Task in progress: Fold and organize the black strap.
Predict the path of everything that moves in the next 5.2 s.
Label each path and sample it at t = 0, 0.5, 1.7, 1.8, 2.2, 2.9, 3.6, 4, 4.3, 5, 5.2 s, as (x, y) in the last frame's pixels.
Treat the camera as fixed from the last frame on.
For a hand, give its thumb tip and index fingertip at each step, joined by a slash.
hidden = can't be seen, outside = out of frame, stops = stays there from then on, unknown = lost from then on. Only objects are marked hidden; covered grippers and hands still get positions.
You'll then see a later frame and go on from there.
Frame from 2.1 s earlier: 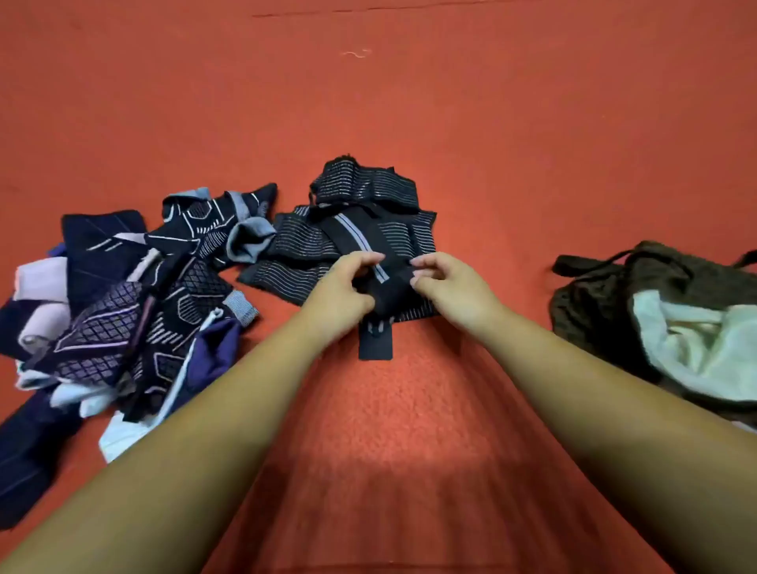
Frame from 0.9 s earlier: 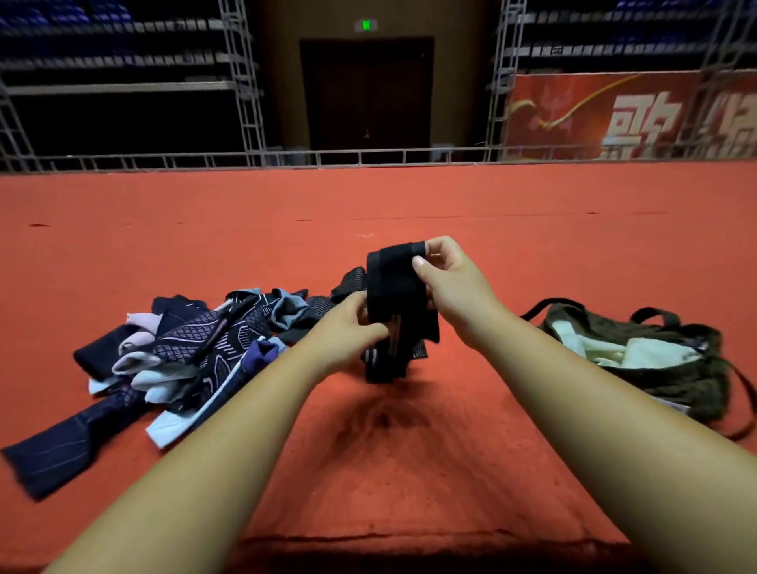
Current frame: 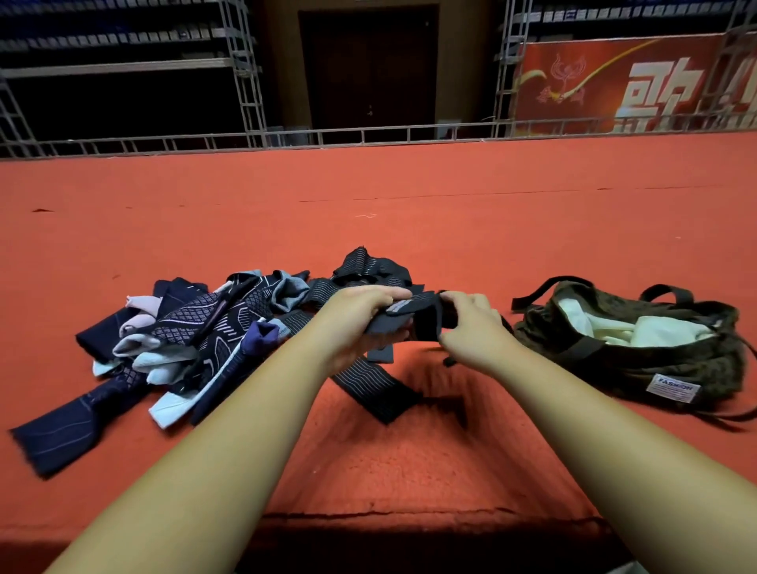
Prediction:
black wrist strap with two grey center stripes: (420, 317) (422, 312) (402, 336) (402, 336) (399, 336) (408, 314) (418, 313) (418, 305) (411, 301) (413, 287) (412, 296)
left hand: (391, 304)/(411, 299) (384, 242)/(383, 225) (378, 219)/(363, 201) (378, 219)/(363, 202) (375, 216)/(340, 198) (387, 238)/(377, 222) (359, 258)/(389, 246) (400, 254)/(395, 257) (386, 244)/(389, 242) (389, 248)/(387, 241) (383, 250)/(386, 233)
right hand: (443, 334)/(440, 305) (426, 281)/(429, 292) (417, 255)/(396, 265) (416, 252)/(396, 267) (398, 257)/(391, 261) (413, 241)/(407, 244) (424, 240)/(408, 238) (440, 223)/(419, 227) (433, 231)/(408, 261) (421, 236)/(407, 241) (435, 225)/(408, 253)

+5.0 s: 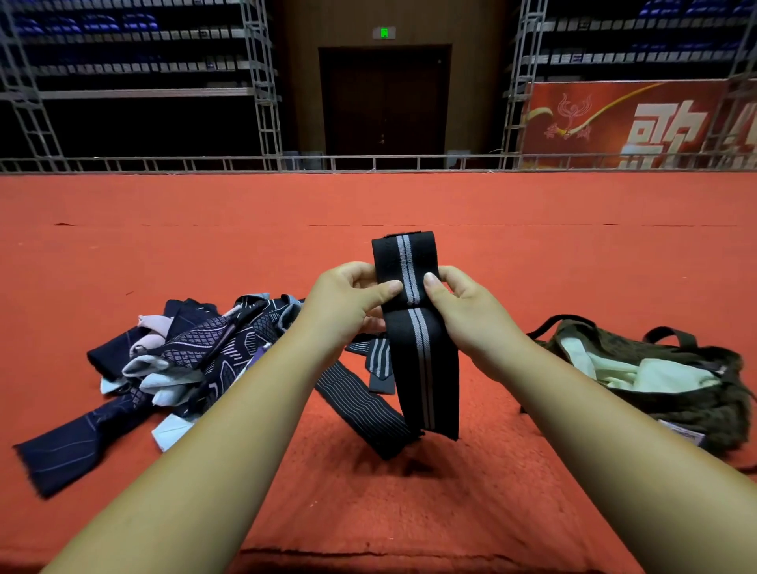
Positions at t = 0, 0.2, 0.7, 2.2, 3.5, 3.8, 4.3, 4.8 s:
black wrist strap with two grey center stripes: (416, 325) (416, 334) (417, 334) (430, 343) (482, 378) stops
left hand: (395, 287)/(393, 279) (390, 289)/(393, 272) (378, 307)/(401, 290) (387, 327)/(409, 307) (469, 374)/(449, 368) (451, 378)/(444, 367) (392, 394)/(392, 375) (377, 369)/(373, 374)
right hand: (426, 276)/(413, 280) (440, 267)/(413, 291) (433, 290)/(415, 291) (444, 310)/(427, 329) (488, 371)/(496, 360) (509, 369)/(511, 359) (446, 372)/(441, 373) (420, 402)/(410, 396)

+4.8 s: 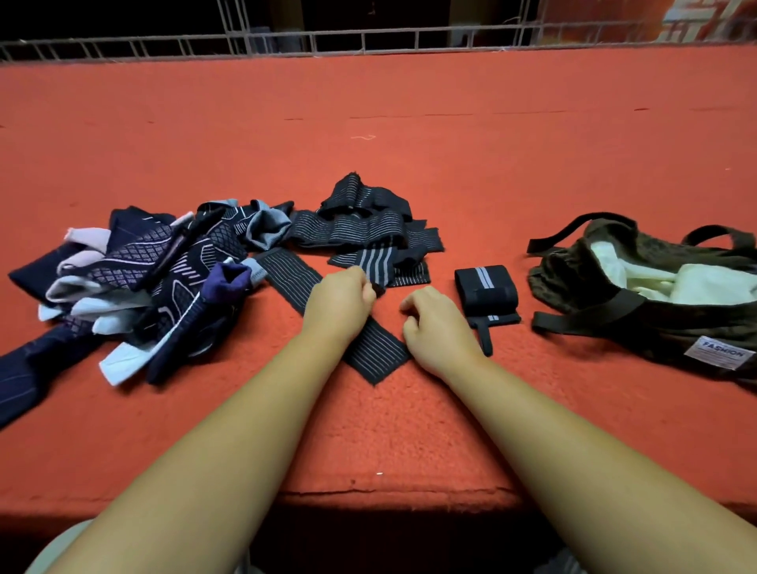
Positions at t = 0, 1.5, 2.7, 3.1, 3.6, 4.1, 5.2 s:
black wrist strap with four grey stripes: (375, 265) (413, 262) (401, 334) (397, 340) (401, 340) (397, 338) (389, 312)
left hand: (364, 285)/(360, 290) (369, 78)/(378, 84) (350, 160)/(367, 162) (372, 154)/(369, 157) (397, 177)/(383, 151) (395, 172)/(380, 147) (352, 205)/(351, 173)
right hand: (414, 320)/(403, 313) (414, 47)/(411, 53) (423, 156)/(395, 159) (417, 154)/(386, 149) (425, 151)/(399, 138) (426, 161)/(395, 180) (396, 223)/(379, 229)

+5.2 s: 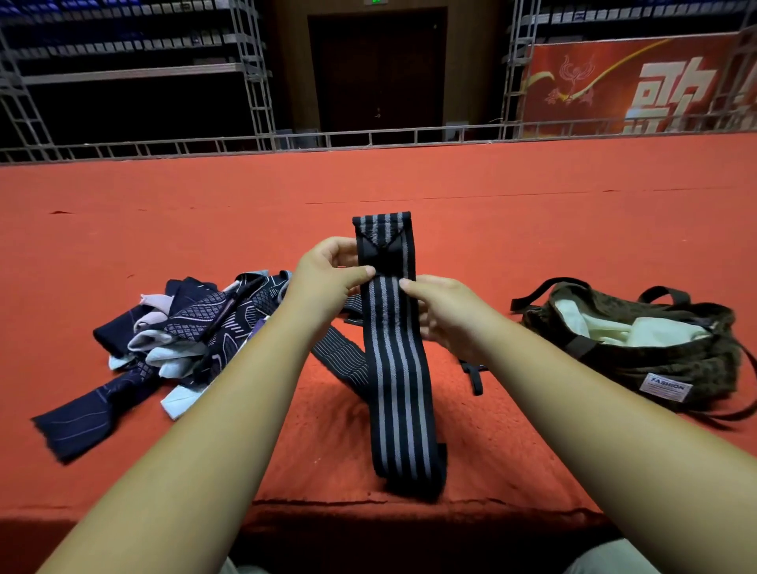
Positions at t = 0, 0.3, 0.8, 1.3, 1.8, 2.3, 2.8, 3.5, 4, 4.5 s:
black wrist strap with four grey stripes: (396, 355) (406, 354) (404, 351) (408, 341) (405, 320) (404, 320) (397, 327) (415, 350) (432, 346) (488, 380)
left hand: (368, 276)/(368, 254) (357, 283)/(376, 263) (388, 286)/(386, 259) (386, 286)/(385, 285) (377, 285)/(379, 267) (390, 272)/(400, 279) (381, 296)/(389, 287) (394, 344)/(403, 321) (420, 338)/(421, 333) (482, 378)/(471, 374)
right hand: (400, 287)/(387, 292) (406, 288)/(390, 293) (430, 265)/(398, 282) (405, 287)/(407, 278) (428, 266)/(407, 262) (417, 282)/(417, 245) (408, 300)/(399, 318) (439, 335)/(417, 327) (445, 345)/(437, 320) (502, 374)/(497, 355)

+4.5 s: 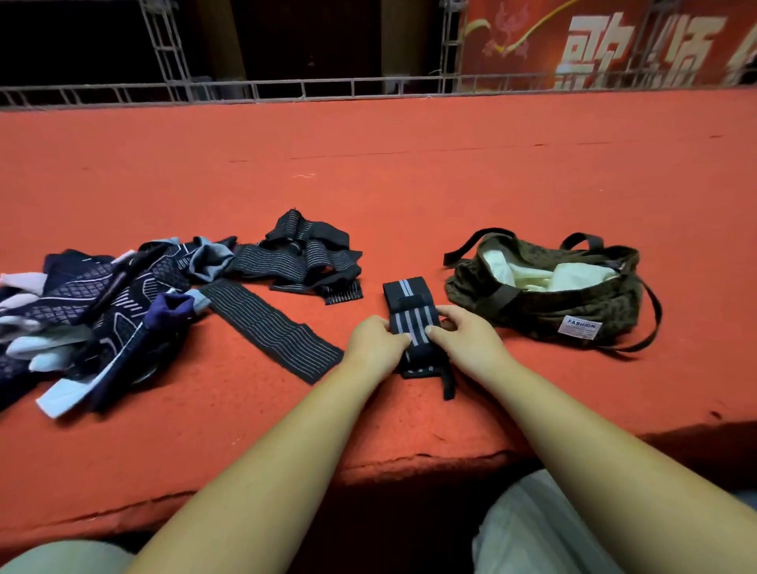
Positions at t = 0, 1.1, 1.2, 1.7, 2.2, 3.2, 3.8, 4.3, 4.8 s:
black pinstriped elastic strap: (276, 333) (262, 323) (256, 323) (266, 322) (307, 358) (309, 387) (302, 364) (295, 349) (316, 361)
left hand: (411, 336)/(401, 332) (324, 374)/(326, 359) (303, 368)/(318, 356) (296, 364)/(303, 326) (303, 352)/(311, 351) (278, 334)/(288, 307) (300, 297)/(308, 296) (265, 267)/(276, 264) (298, 315)/(303, 303)
right hand: (431, 329)/(427, 311) (361, 326)/(343, 318) (353, 346)/(327, 329) (328, 334)/(325, 334) (345, 315)/(359, 358) (320, 333)/(325, 325) (325, 308)/(315, 303) (302, 335)/(296, 346) (326, 322)/(306, 311)

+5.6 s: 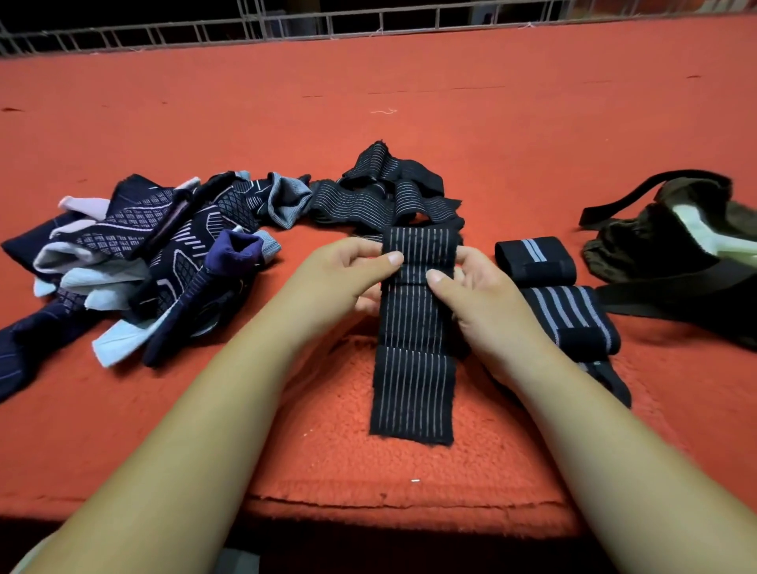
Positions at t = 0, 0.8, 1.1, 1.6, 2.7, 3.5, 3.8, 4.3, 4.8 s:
black pinstriped elastic strap: (416, 329) (403, 315) (414, 330) (414, 327) (410, 321) (414, 300) (422, 307) (406, 286) (410, 292)
left hand: (395, 262)/(394, 261) (377, 247)/(379, 231) (373, 266)/(388, 245) (395, 260)/(400, 255) (366, 266)/(394, 246) (383, 281)/(402, 260) (392, 267)/(396, 262) (390, 283)/(390, 268) (398, 287)/(400, 277)
right hand: (432, 278)/(427, 259) (415, 282)/(398, 289) (452, 253)/(409, 266) (428, 273)/(419, 266) (446, 257)/(432, 253) (439, 288)/(425, 265) (442, 273)/(430, 262) (436, 281)/(423, 280) (435, 271)/(432, 266)

